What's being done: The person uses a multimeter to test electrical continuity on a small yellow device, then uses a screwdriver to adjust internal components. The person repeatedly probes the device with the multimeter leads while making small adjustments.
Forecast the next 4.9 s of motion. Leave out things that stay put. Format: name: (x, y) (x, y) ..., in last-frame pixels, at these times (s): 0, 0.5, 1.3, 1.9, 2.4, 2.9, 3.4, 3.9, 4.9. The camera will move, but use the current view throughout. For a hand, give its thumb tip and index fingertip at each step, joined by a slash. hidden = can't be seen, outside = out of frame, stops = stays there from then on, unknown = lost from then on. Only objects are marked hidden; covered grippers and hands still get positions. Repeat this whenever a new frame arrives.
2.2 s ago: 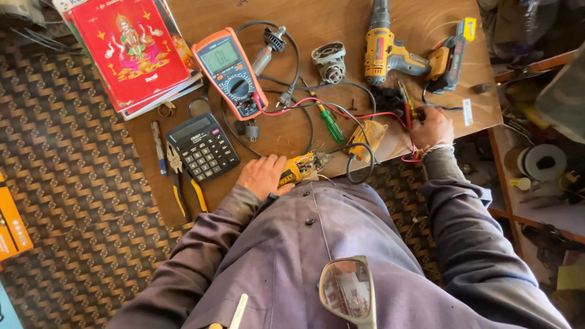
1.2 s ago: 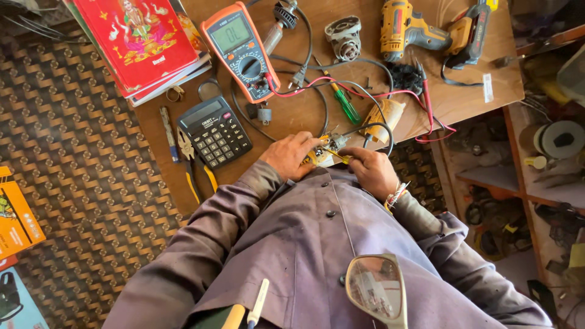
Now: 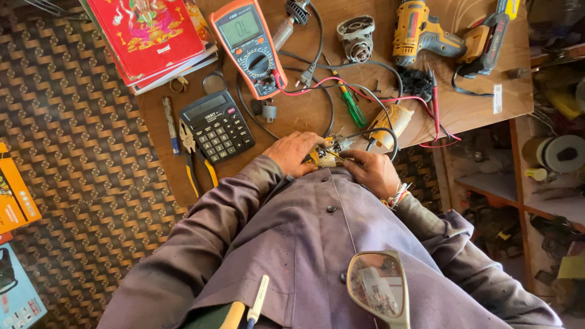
small yellow screwdriver: (346, 160) (343, 160) (371, 137) (356, 152) (350, 140) (345, 136) (343, 133) (342, 132) (331, 143)
left hand: (315, 170)/(324, 143) (318, 169)/(325, 144) (318, 168)/(320, 138) (321, 166)/(320, 138) (315, 171)/(316, 136) (325, 161)/(324, 151) (327, 157)/(321, 142) (328, 160)/(321, 142) (325, 154)/(327, 139)
right hand: (345, 163)/(343, 155) (342, 166)/(340, 156) (374, 156)/(377, 141) (350, 166)/(352, 157) (342, 154)/(349, 150) (336, 148)/(345, 147) (336, 144)/(340, 139) (333, 144)/(339, 141) (339, 146)/(341, 147)

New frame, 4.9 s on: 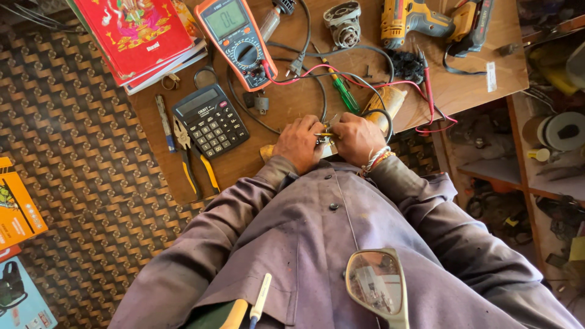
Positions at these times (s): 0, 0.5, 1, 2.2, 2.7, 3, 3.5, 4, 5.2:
small yellow screwdriver: (327, 134) (326, 129) (339, 119) (347, 122) (333, 130) (330, 132) (355, 124) (347, 121) (346, 124)
left hand: (322, 145)/(322, 130) (323, 144)/(321, 125) (322, 145)/(320, 129) (328, 154)/(322, 146) (325, 149)/(321, 138) stops
right hand: (335, 137)/(337, 137) (329, 133)/(334, 131) (336, 133)/(337, 129) (335, 136)/(334, 130) (331, 137)/(333, 132) (328, 137)/(330, 131) (341, 136)/(347, 128) (337, 139)/(345, 127) (334, 141)/(338, 128)

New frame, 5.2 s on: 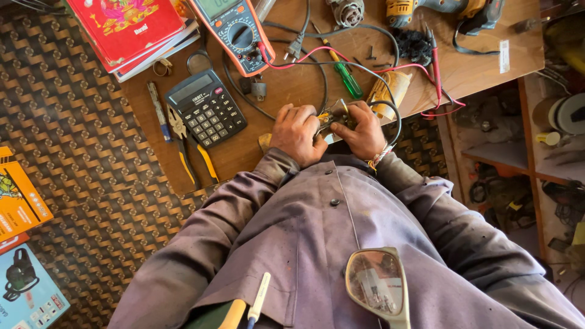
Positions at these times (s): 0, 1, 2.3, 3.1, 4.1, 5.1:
small yellow screwdriver: (346, 108) (345, 116) (342, 114) (341, 112) (358, 112) (345, 142)
right hand: (332, 127)/(337, 113) (334, 129)/(341, 112) (329, 130)/(337, 113) (330, 129)/(337, 112) (356, 139)/(359, 113) (340, 149)/(337, 141)

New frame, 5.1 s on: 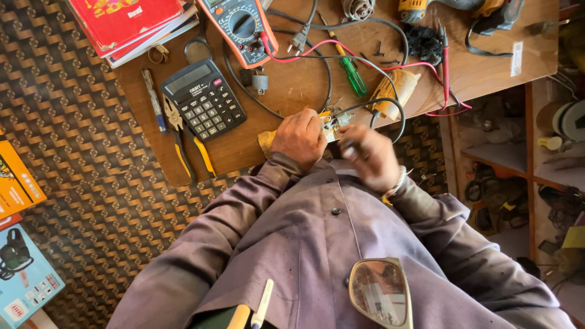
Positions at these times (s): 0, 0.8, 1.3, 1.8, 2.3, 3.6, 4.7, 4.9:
small yellow screwdriver: (348, 146) (329, 137) hidden hidden hidden (357, 134) hidden hidden
left hand: (322, 132)/(318, 124) (321, 134)/(318, 130) (320, 135)/(318, 127) (320, 132)/(317, 126) (321, 135)/(315, 126) (320, 133)/(315, 121) (316, 150)/(329, 118) (313, 148)/(325, 126)
right hand: (343, 153)/(341, 145) (322, 176)/(330, 169) (320, 173)/(326, 164) (321, 173)/(327, 162) (325, 160)/(330, 152) (357, 130)/(352, 134) (320, 139)/(334, 138) (325, 138)/(338, 139)

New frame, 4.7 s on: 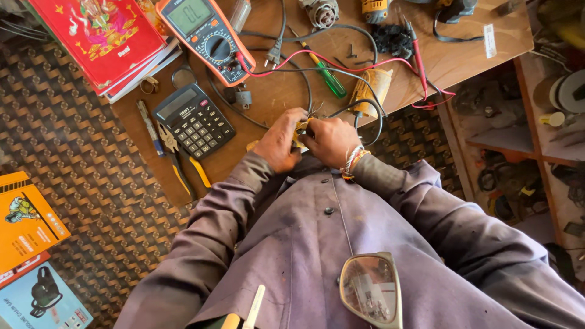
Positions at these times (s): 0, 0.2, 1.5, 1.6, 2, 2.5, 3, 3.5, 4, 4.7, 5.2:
yellow opened power tool body: (301, 133) (303, 133) (304, 126) (305, 127) (305, 123) stops
left hand: (299, 150)/(305, 117) (297, 149)/(304, 126) (305, 144)/(304, 125) (305, 140)/(304, 120) (310, 134)/(297, 115) (302, 136)/(302, 115) (302, 143)/(304, 127) stops
right hand: (302, 139)/(316, 136) (307, 137)/(320, 137) (312, 138)/(319, 137) (310, 135)/(320, 134) (315, 136)/(321, 131) (318, 142)/(314, 131) (319, 146)/(312, 132) (319, 141)/(312, 129) (318, 146)/(314, 135) (318, 146)/(314, 138) (314, 137)/(316, 133)

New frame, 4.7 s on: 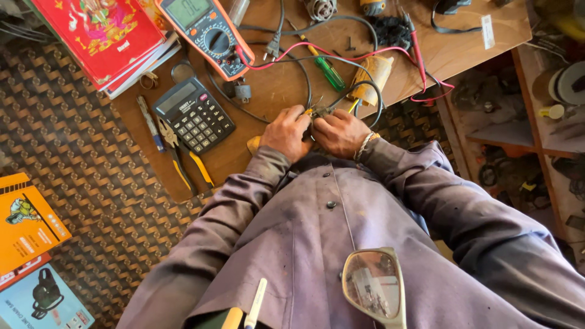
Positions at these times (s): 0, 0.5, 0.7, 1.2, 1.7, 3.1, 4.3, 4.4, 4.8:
small yellow screwdriver: (353, 107) (356, 106) (356, 108) (343, 131) (327, 134) (336, 137) (337, 140) (331, 139) (326, 133)
left hand: (309, 139)/(308, 121) (308, 138)/(305, 123) (309, 138)/(307, 118) (307, 133)/(306, 115) (309, 134)/(307, 111) (313, 126)/(305, 100) (306, 144)/(301, 109) stops
right hand: (322, 141)/(319, 133) (319, 132)/(320, 128) (322, 132)/(316, 119) (349, 135)/(356, 127) (333, 145)/(335, 136) (344, 147)/(343, 138) (344, 147)/(345, 137) (338, 147)/(339, 139) (332, 139)/(334, 131)

